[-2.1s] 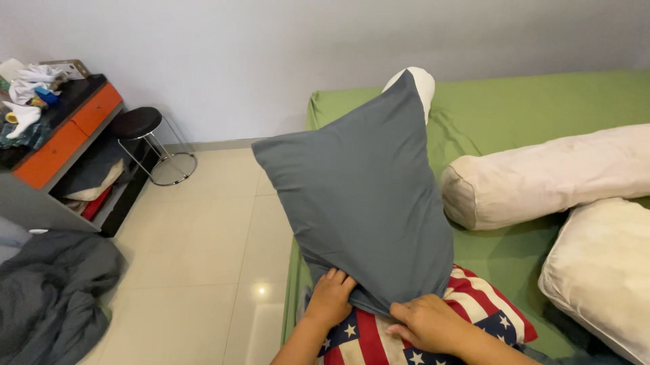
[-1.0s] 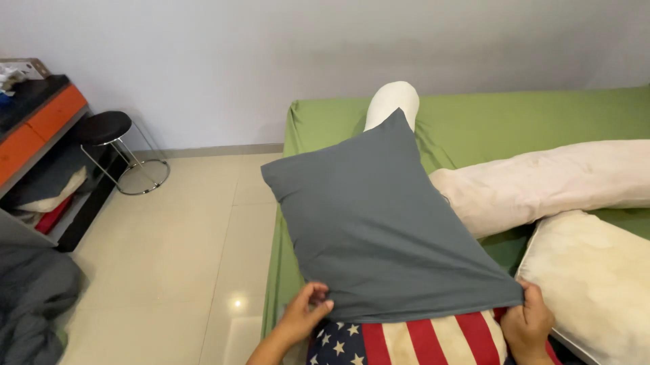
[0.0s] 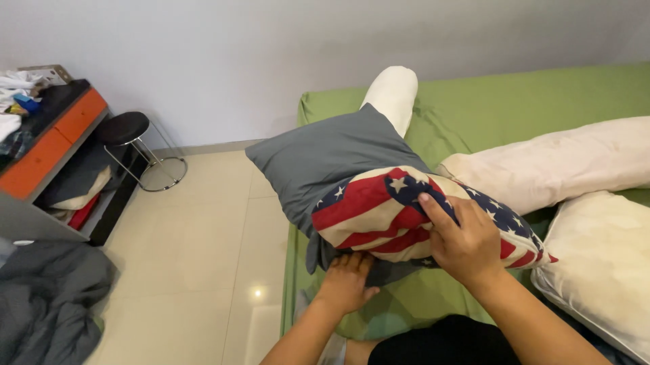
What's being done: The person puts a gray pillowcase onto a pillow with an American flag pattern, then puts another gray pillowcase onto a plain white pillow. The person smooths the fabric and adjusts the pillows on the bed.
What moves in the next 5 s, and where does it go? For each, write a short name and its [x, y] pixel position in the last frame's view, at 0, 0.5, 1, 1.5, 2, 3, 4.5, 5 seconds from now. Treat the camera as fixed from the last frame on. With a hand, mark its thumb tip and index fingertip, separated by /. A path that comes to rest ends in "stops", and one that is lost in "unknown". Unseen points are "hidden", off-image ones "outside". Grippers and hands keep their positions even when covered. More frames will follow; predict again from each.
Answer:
gray pillowcase: [330, 162] [328, 156] [317, 190] [309, 189] [305, 187] [335, 203] [341, 213] [332, 202]
American flag pillow: [406, 218] [398, 235] [393, 284] [356, 284] [338, 265] [376, 302] [440, 323] [421, 336]
left hand: [383, 291]/[379, 257] [361, 299]/[336, 289] [351, 310]/[321, 306] [322, 309]/[300, 297] [307, 268]/[307, 262] [376, 304]/[390, 282] [411, 312]/[399, 283] [456, 265]/[460, 253]
right hand: [441, 220]/[425, 191] [382, 254]/[358, 236] [332, 322]/[315, 305] [422, 298]/[423, 280] [420, 238]/[421, 234] [432, 350]/[444, 334] [454, 286]/[455, 235] [458, 311]/[461, 297]

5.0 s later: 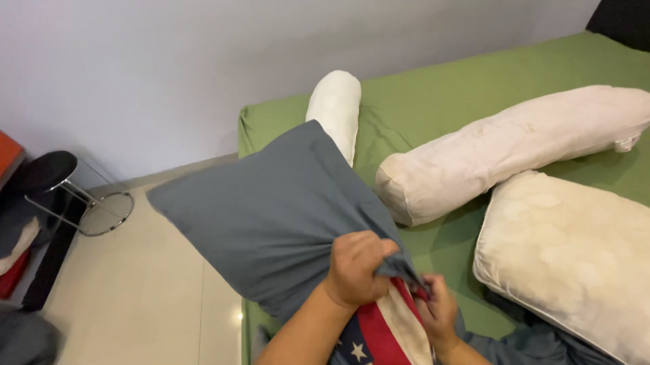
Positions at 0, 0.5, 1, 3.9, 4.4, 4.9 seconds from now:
gray pillowcase: [279, 213] [411, 192] [411, 194] outside stops
American flag pillow: [386, 330] [413, 302] [402, 294] outside outside hidden
gray pillowcase: [523, 347] [523, 347] [523, 347] [523, 347] [535, 332] [351, 283]
left hand: [393, 260]/[393, 248] [391, 321]/[384, 314] [398, 334]/[396, 310] [431, 306]/[431, 282] [398, 333]/[392, 283] [280, 254]/[284, 253]
right hand: [419, 296]/[419, 282] [473, 288]/[483, 274] [433, 306]/[424, 293] outside [443, 334]/[443, 318] [448, 247]/[443, 236]

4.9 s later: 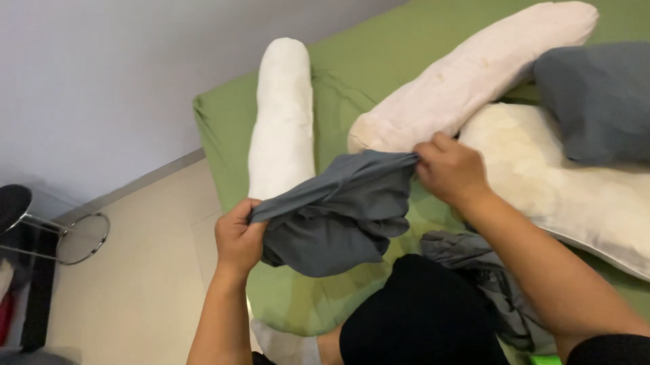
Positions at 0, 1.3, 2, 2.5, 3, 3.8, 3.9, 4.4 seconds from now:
gray pillowcase: [335, 213] [345, 274] [254, 347] [232, 325] [268, 364] [272, 316] [270, 310] [272, 282]
left hand: [270, 213]/[273, 212] [345, 257]/[326, 211] [239, 314]/[288, 267] outside/[168, 317] [286, 314]/[283, 280] [295, 300]/[308, 292] [278, 287]/[296, 279] [260, 317]/[268, 303]
right hand: [420, 169]/[413, 161] [357, 210]/[340, 220] [312, 283]/[283, 243] [354, 198]/[349, 173] [297, 278]/[278, 264] [307, 252]/[290, 229] [306, 252]/[293, 228] [349, 174]/[353, 170]

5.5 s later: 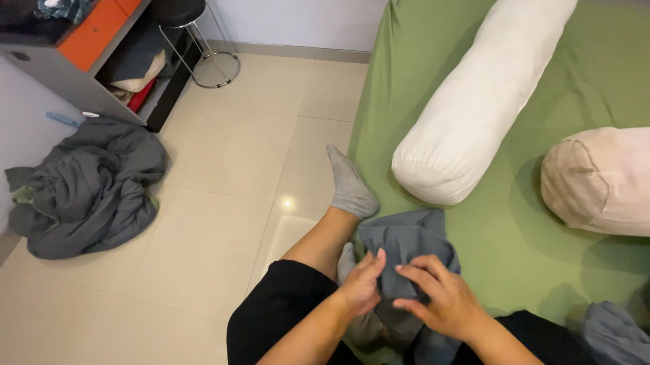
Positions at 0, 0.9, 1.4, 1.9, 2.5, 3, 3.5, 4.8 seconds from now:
gray pillowcase: [408, 264] [424, 287] [422, 279] [432, 290] [417, 296] [413, 296] [416, 290] [506, 202]
left hand: [377, 251]/[396, 244] [384, 291]/[398, 269] [378, 267]/[385, 261] [402, 320]/[406, 301] [371, 262]/[391, 264] [386, 286]/[394, 270] [388, 278]/[394, 248] [339, 197]/[330, 161]
right hand: [404, 301]/[410, 267] [448, 285]/[445, 280] [473, 246]/[482, 220] [455, 295]/[438, 273] [435, 270]/[426, 237] [437, 244]/[442, 222] [423, 273]/[428, 252] outside

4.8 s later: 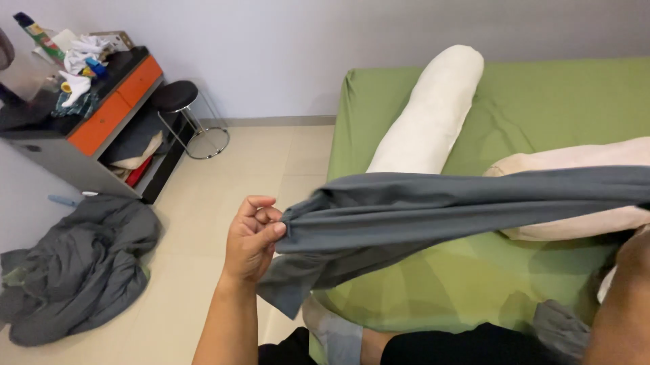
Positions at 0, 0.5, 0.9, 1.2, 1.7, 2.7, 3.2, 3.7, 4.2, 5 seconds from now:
gray pillowcase: [416, 218] [480, 273] [478, 276] [448, 274] [425, 280] [231, 293] [300, 299] [400, 272] [394, 265] [368, 260]
stained off-white pillow: [607, 284] [607, 284] [607, 284] [607, 284] [607, 284] [607, 284] [607, 284] outside outside [451, 289]
left hand: [286, 230]/[277, 203] [407, 281]/[418, 253] [403, 264]/[414, 248] [413, 259]/[414, 249] [382, 293]/[380, 283] outside/[86, 351] [171, 298]/[180, 301] [350, 293]/[352, 289] [328, 269]/[336, 268] [346, 294]/[352, 291]
right hand: [596, 190]/[609, 182] [622, 276]/[646, 263] [437, 304]/[432, 282] [461, 296]/[468, 296] [440, 308]/[432, 288] [358, 247]/[322, 225] [490, 242]/[472, 232] outside outside [473, 231]/[474, 239]

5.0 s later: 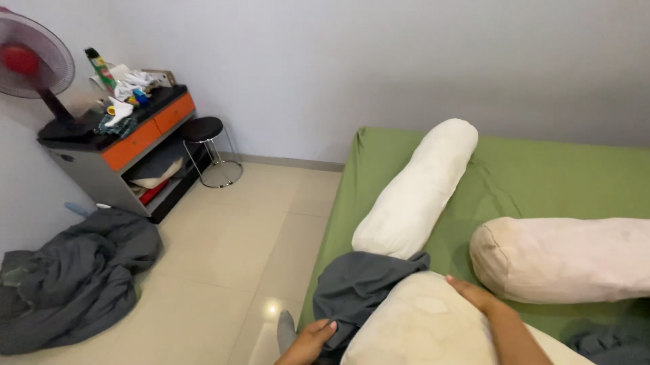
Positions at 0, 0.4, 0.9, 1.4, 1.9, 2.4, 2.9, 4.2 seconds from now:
gray pillowcase: [355, 289] [380, 267] [385, 248] [345, 280] [347, 270] [335, 287] [333, 292] [351, 253]
stained off-white pillow: [432, 330] [486, 330] [474, 340] [458, 343] [478, 329] [476, 320] [440, 322] [467, 344]
left hand: [331, 319]/[337, 318] [365, 230]/[373, 230] [357, 288]/[365, 273] [335, 353]/[340, 347] [347, 308]/[354, 301] [364, 342]/[362, 331] outside [340, 259]/[343, 251]
right hand: [453, 273]/[455, 281] [535, 301]/[515, 276] [435, 275]/[431, 251] [425, 251]/[431, 241] [390, 344]/[369, 311] [346, 310]/[338, 284] [424, 235]/[429, 220] [382, 345]/[367, 275]

